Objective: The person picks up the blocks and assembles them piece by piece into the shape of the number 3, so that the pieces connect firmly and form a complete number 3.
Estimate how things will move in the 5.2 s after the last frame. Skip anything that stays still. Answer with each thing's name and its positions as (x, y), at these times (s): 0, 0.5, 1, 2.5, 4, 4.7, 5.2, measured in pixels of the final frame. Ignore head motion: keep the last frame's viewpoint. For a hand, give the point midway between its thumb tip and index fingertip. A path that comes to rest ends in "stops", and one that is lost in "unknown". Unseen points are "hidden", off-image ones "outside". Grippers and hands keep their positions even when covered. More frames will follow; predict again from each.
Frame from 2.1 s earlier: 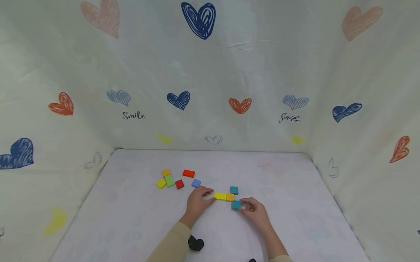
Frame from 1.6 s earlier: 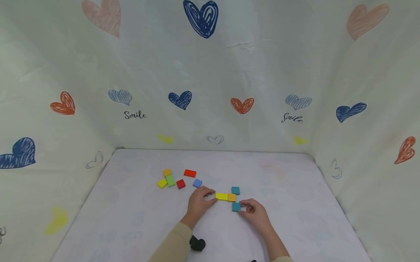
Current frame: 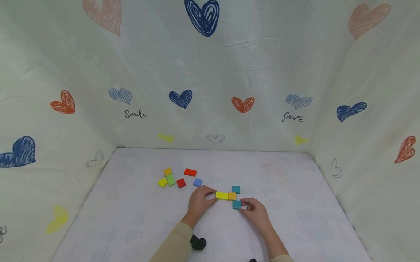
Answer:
light blue square block: (198, 182) (198, 182) (198, 182) (198, 182) (198, 183) (203, 182) (214, 185)
left hand: (214, 197) (215, 197) (214, 197) (182, 192) (167, 195) (178, 195) (193, 195)
right hand: (239, 207) (239, 207) (239, 207) (207, 190) (194, 186) (199, 184) (211, 187)

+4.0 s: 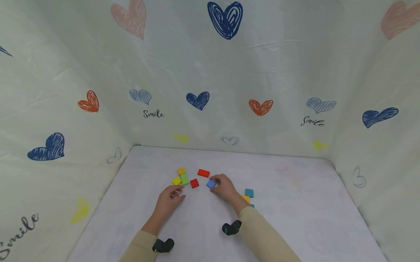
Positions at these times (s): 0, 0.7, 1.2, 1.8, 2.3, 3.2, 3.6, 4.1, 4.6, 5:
light blue square block: (211, 184) (216, 183) (228, 188) (241, 197) (244, 207) (244, 218) stops
left hand: (182, 194) (192, 195) (206, 196) (221, 198) (225, 198) stops
right hand: (207, 187) (213, 185) (225, 189) (238, 199) (242, 210) (242, 220) (241, 222) (241, 222) (244, 222) (245, 223)

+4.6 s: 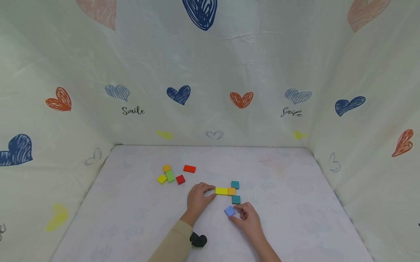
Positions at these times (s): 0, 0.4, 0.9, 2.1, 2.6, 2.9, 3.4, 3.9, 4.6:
left hand: (213, 193) (213, 193) (213, 193) (204, 186) (177, 178) (171, 178) (170, 179) (169, 180) (164, 180)

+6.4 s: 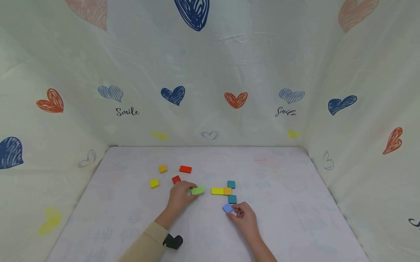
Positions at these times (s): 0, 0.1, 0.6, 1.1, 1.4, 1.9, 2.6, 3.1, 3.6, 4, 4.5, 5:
green rectangular block: (198, 191) (200, 192) (210, 198) (213, 202) (213, 204) (213, 205) (214, 207) (215, 209) stops
left hand: (195, 194) (197, 195) (207, 202) (211, 206) (211, 207) (208, 207) (207, 209) (208, 212) (208, 213) (208, 213) (207, 209) (189, 191)

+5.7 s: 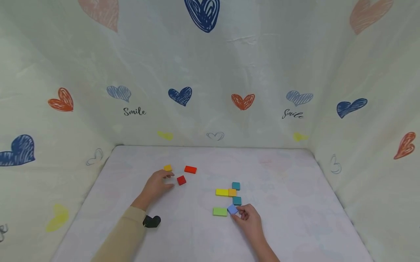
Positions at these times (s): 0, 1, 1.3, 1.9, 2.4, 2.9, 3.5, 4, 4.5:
red square block: (181, 180) (181, 180) (181, 180) (183, 180) (193, 186) (202, 197) (208, 207) stops
left hand: (170, 183) (175, 183) (175, 183) (178, 183) (188, 189) (197, 200) (203, 209) stops

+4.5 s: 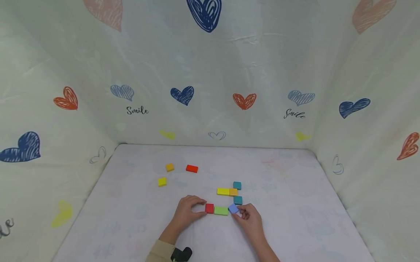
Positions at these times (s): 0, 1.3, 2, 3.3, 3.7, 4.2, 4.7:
left hand: (205, 210) (206, 213) (206, 213) (205, 212) (206, 211) (205, 211) (191, 201)

